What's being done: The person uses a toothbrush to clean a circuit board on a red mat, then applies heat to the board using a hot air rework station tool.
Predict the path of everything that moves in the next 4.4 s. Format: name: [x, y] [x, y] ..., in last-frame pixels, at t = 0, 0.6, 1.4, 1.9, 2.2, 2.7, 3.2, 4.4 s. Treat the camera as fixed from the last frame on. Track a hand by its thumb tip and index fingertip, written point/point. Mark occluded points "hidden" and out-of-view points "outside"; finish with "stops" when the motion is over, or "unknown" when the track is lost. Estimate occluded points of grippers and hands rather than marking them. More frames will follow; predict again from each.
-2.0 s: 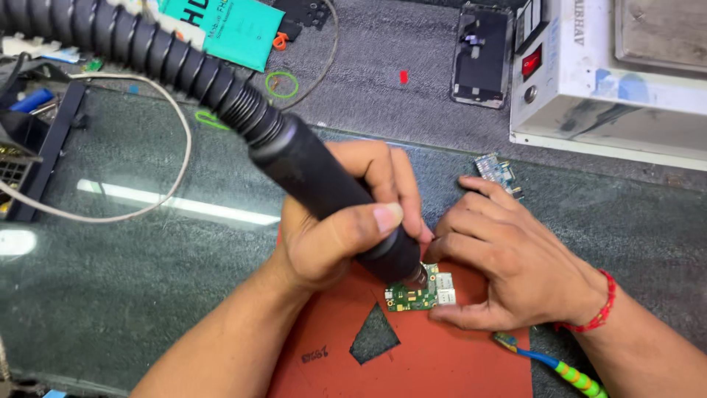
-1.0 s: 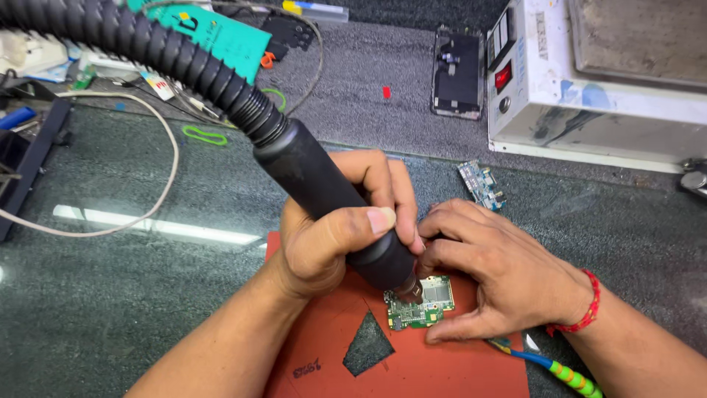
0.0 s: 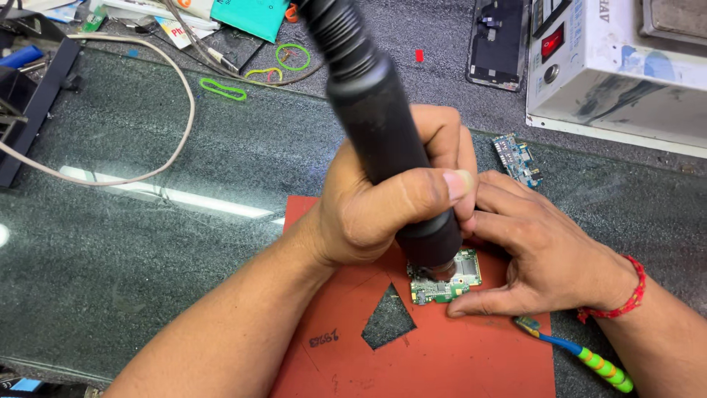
black hot air gun with hose: [395, 160] [394, 170] [420, 183] [418, 180] [423, 185] [400, 174] stops
small green circuit board: [444, 276] [448, 273] [451, 267] [455, 270] [460, 271] [459, 272] [451, 266] [447, 268]
left hand: [456, 188]/[427, 198] [460, 200]/[423, 212] [477, 193]/[450, 200] [472, 186]/[444, 192] [490, 202]/[446, 207] [461, 208]/[424, 214] [457, 184]/[425, 194] [468, 196]/[428, 208]
right hand: [451, 312]/[453, 239] [456, 310]/[466, 243] [477, 302]/[472, 239] [480, 307]/[472, 249] [482, 307]/[472, 244] [483, 303]/[471, 248] [475, 295]/[462, 241] [471, 301]/[460, 244]

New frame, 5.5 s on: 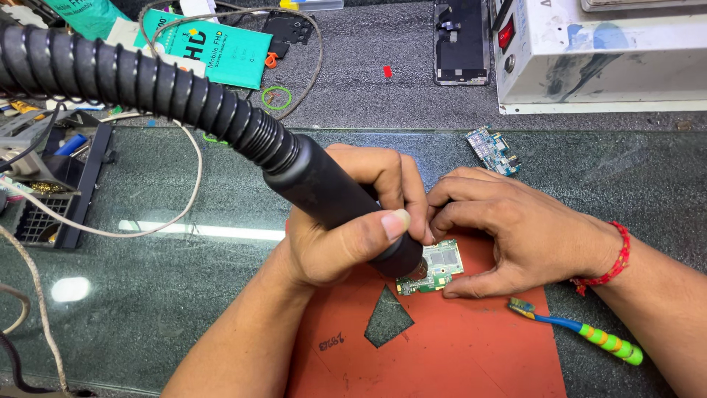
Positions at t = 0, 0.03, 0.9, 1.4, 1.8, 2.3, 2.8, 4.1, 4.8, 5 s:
black hot air gun with hose: [340, 206] [339, 206] [334, 209] [338, 191] [321, 179] [317, 187] [321, 184] [334, 200] [343, 210] [342, 210]
small green circuit board: [429, 268] [428, 267] [422, 273] [418, 273] [419, 270] [421, 276] [421, 272] [422, 280] [429, 278] [430, 278]
left hand: [400, 226]/[373, 234] [398, 226]/[373, 233] [388, 229]/[364, 235] [390, 225]/[353, 231] [376, 211]/[341, 220] [368, 210]/[337, 220] [374, 212]/[329, 221] [383, 240]/[346, 241] [412, 231]/[383, 241] [415, 234]/[380, 247]
right hand: [454, 295]/[436, 240] [453, 296]/[436, 240] [447, 296]/[441, 244] [443, 293]/[432, 250] [445, 294]/[431, 238] [448, 299]/[421, 249] [450, 294]/[429, 239] [447, 317]/[410, 241] [451, 317]/[422, 241] [453, 316]/[414, 239]

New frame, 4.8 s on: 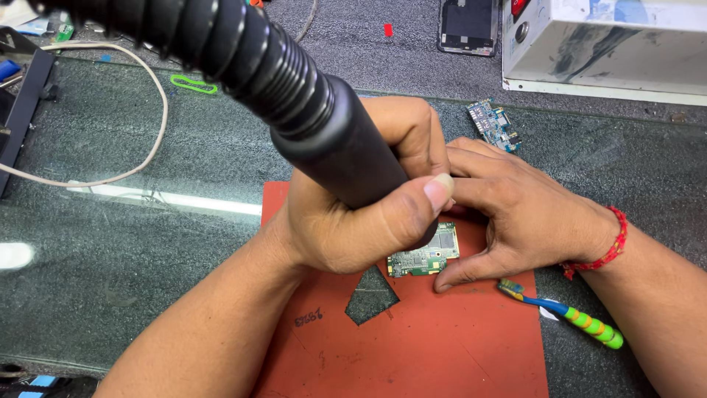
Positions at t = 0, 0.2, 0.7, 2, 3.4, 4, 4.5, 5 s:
black hot air gun with hose: [353, 160] [353, 160] [352, 181] [370, 196] [350, 171] [353, 173] [360, 177] [352, 176]
small green circuit board: [423, 250] [425, 250] [431, 254] [457, 251] [439, 251] [444, 249] [456, 248] [451, 248]
left hand: [434, 189]/[395, 200] [439, 193]/[391, 208] [447, 200]/[412, 201] [452, 229]/[416, 221] [444, 218]/[390, 223] [443, 224]/[393, 230] [451, 228]/[405, 231] [445, 230]/[393, 230]
right hand: [442, 291]/[419, 211] [443, 290]/[412, 208] [442, 287]/[415, 208] [444, 287]/[424, 214] [436, 274]/[420, 210] [434, 271]/[424, 214] [436, 270]/[442, 217] [437, 272]/[431, 217]

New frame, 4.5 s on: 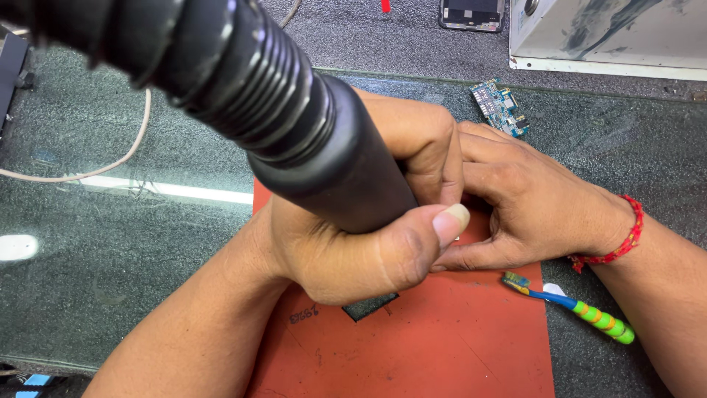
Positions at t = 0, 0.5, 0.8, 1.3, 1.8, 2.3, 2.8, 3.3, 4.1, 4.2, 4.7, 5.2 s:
black hot air gun with hose: [345, 169] [335, 167] [334, 168] [323, 159] [329, 162] [341, 167] [323, 157] [340, 161] [344, 165] [339, 154] [331, 147] [333, 164]
small green circuit board: [456, 239] [451, 238] [449, 238] [437, 239] [424, 226] [428, 229] [433, 231] [438, 232] [431, 233] stops
left hand: [448, 225]/[397, 228] [441, 227]/[384, 226] [441, 214]/[386, 221] [427, 221]/[388, 218] [433, 197]/[386, 199] [439, 194]/[393, 195] [440, 193]/[387, 197] [453, 202]/[408, 208] [449, 196]/[402, 201] [446, 201]/[390, 203] [449, 186]/[397, 197] [451, 198]/[399, 198]
right hand: [436, 262]/[442, 206] [437, 264]/[429, 206] [436, 262]/[424, 200] [434, 270]/[417, 198] [432, 261]/[434, 200] [438, 267]/[438, 201] [443, 272]/[439, 205] [446, 273]/[436, 203] [447, 272]/[441, 201] [446, 269]/[445, 200] [446, 272]/[446, 206] [442, 269]/[448, 206]

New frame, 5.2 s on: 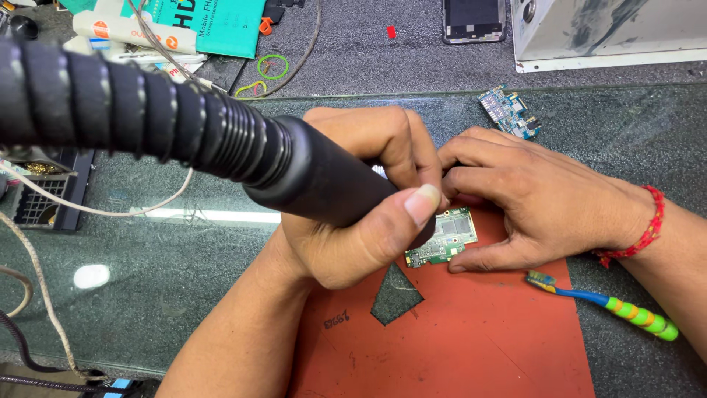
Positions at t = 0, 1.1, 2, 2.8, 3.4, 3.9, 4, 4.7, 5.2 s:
black hot air gun with hose: [331, 180] [364, 194] [356, 206] [355, 199] [321, 189] [329, 180] [326, 179] [334, 179] [334, 180]
small green circuit board: [442, 238] [458, 250] [458, 244] [456, 246] [443, 237] [450, 227] stops
left hand: [427, 199]/[391, 203] [449, 208]/[412, 211] [453, 214]/[413, 217] [449, 214]/[418, 210] [427, 205]/[392, 205] [434, 200]/[394, 212] [433, 195]/[392, 212] [432, 203]/[399, 212] [431, 204]/[401, 216]
right hand: [459, 270]/[459, 210] [472, 264]/[439, 207] [471, 262]/[446, 207] [471, 260]/[450, 216] [475, 253]/[450, 205] [473, 237]/[451, 197] [473, 238]/[450, 198] [460, 262]/[446, 206] [460, 262]/[443, 205]

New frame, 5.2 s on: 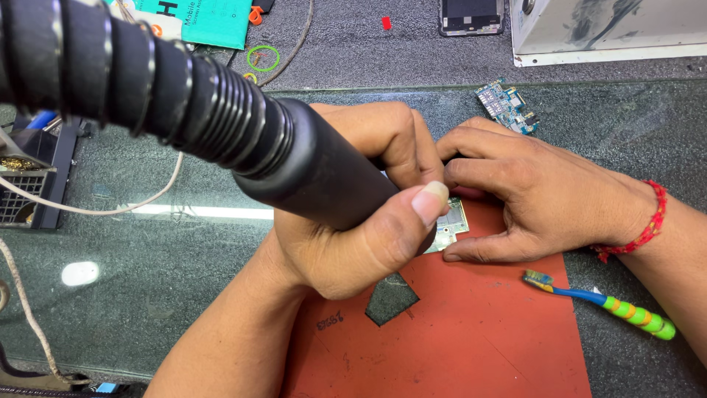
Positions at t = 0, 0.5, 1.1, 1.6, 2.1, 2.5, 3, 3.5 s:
black hot air gun with hose: [326, 174] [332, 179] [337, 184] [340, 190] [342, 190] [343, 190] [345, 190] [351, 198]
small green circuit board: [445, 228] [449, 228] [453, 229] [456, 229] [458, 229] [462, 229] stops
left hand: [432, 200]/[399, 213] [436, 202]/[402, 214] [441, 213]/[398, 215] [443, 210]/[401, 219] [441, 213]/[398, 215] [444, 213]/[393, 222] stops

